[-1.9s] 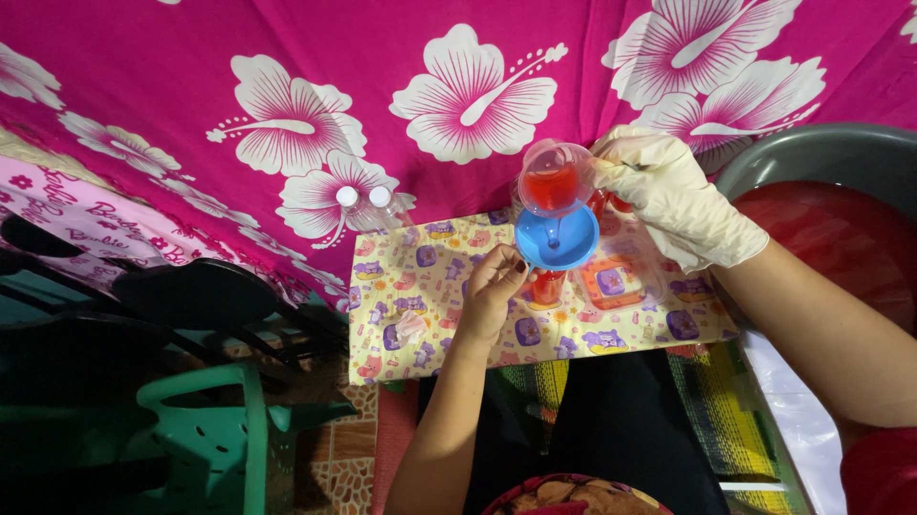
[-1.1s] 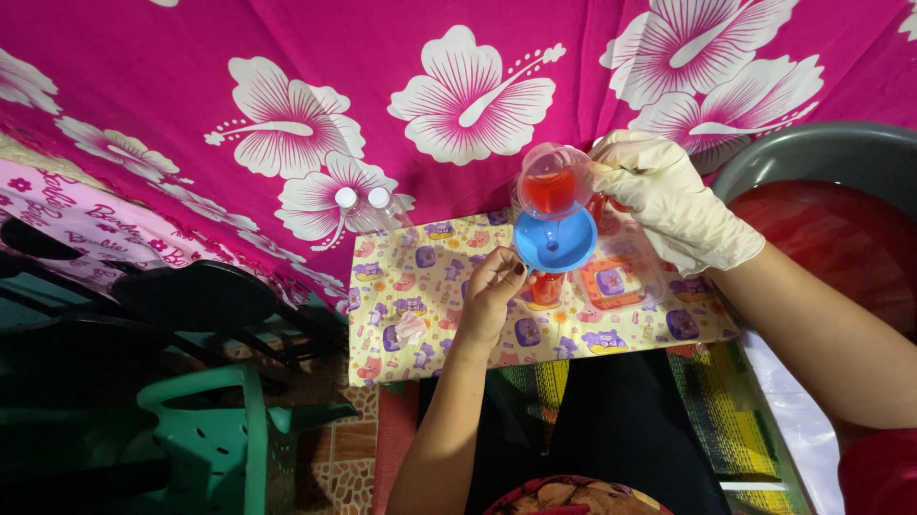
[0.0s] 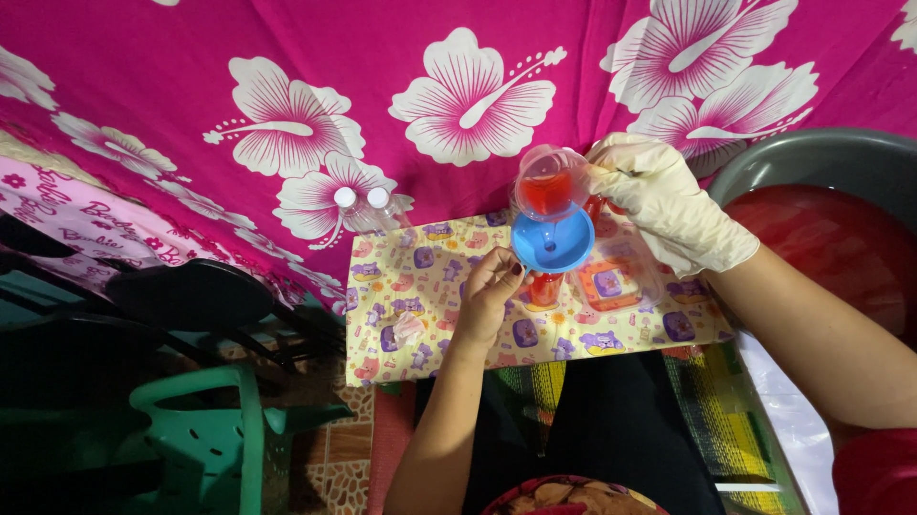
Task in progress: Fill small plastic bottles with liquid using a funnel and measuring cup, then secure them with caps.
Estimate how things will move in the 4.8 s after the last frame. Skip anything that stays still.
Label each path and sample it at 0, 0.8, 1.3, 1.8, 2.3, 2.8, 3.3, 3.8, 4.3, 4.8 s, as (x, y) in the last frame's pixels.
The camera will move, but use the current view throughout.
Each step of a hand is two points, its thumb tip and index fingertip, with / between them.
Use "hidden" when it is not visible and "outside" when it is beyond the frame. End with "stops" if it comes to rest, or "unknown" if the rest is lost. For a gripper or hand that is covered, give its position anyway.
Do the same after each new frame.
right hand: (570, 178)/(585, 196) (570, 184)/(586, 203) (575, 188)/(586, 202) (568, 191)/(584, 206) (570, 186)/(587, 204) (581, 180)/(596, 196) (580, 181)/(598, 198) (580, 181)/(597, 201) (581, 190)/(602, 208) (584, 199)/(604, 219)

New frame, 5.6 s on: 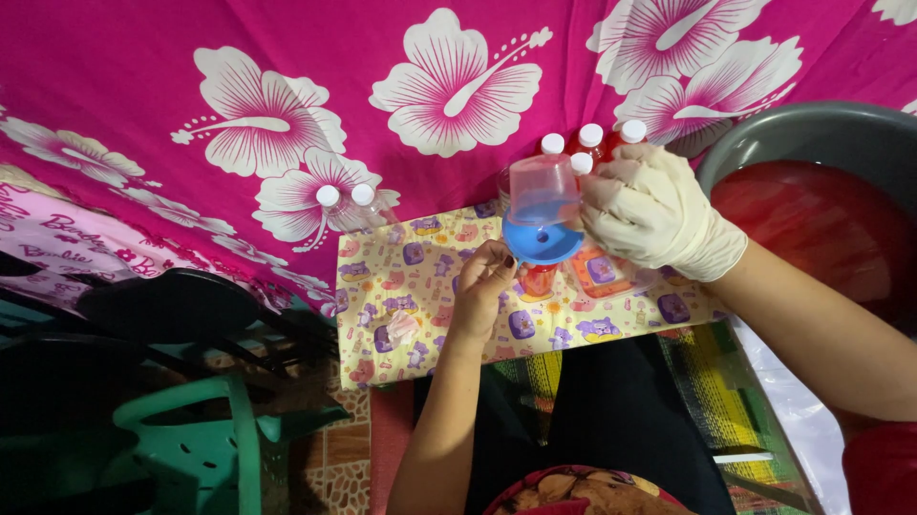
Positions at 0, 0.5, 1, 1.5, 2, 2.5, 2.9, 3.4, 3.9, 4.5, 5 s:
clear plastic measuring cup: (543, 190) (556, 164) (560, 179) (553, 196) (553, 190) (552, 192) (552, 192) (564, 173) (751, 104) (792, 169) (769, 177)
blue plastic funnel: (543, 230) (545, 228) (545, 227) (543, 227) (543, 224) (542, 226) (543, 227) (543, 225) (542, 226) (529, 239) (525, 237)
left hand: (513, 256)/(515, 265) (513, 255)/(515, 264) (515, 254)/(518, 262) (515, 252)/(517, 260) (514, 251)/(516, 260) (513, 253)/(516, 262) (513, 254)/(514, 264) (512, 252)/(513, 264) (513, 260)/(513, 268) (498, 271)/(498, 278) (494, 269)/(495, 276)
right hand: (579, 198)/(583, 177) (634, 157)/(613, 158) (593, 206)/(607, 184) (588, 226)/(595, 201) (592, 214)/(612, 186) (590, 213)/(611, 185) (587, 208)/(603, 198) (594, 167)/(617, 202) (787, 117)/(791, 117) (810, 162)/(810, 180) (749, 181)/(755, 184)

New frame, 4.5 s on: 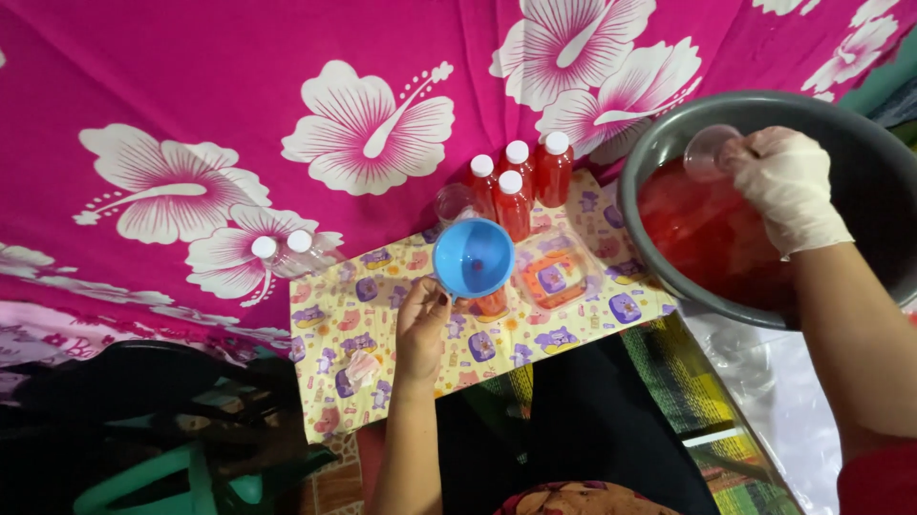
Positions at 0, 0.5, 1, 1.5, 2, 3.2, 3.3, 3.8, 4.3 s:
clear plastic measuring cup: (714, 153) (694, 164) (669, 204) (676, 201) (675, 218) (714, 152) (717, 151) (722, 146) (737, 131)
blue plastic funnel: (473, 257) (468, 256) (463, 251) (464, 247) (457, 246) (465, 249) stops
right hand: (727, 145)/(731, 161) (676, 170)/(684, 171) (675, 190)/(684, 187) (695, 191)/(683, 188) (692, 201)/(696, 201) (743, 131)/(755, 157) (743, 129)/(755, 156) (751, 127)/(766, 155) (770, 105)/(785, 133)

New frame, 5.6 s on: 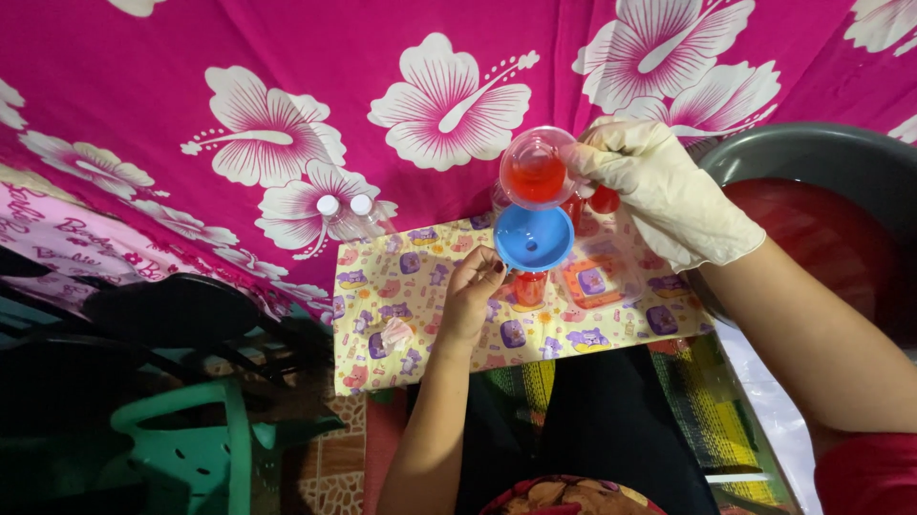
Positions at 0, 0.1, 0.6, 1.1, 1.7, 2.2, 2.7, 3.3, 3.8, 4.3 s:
right hand: (550, 163)/(570, 194) (548, 164)/(570, 196) (549, 163)/(568, 192) (553, 154)/(571, 179) (552, 155)/(569, 179) (555, 154)/(570, 173) (556, 155)/(571, 176) (567, 145)/(570, 161) stops

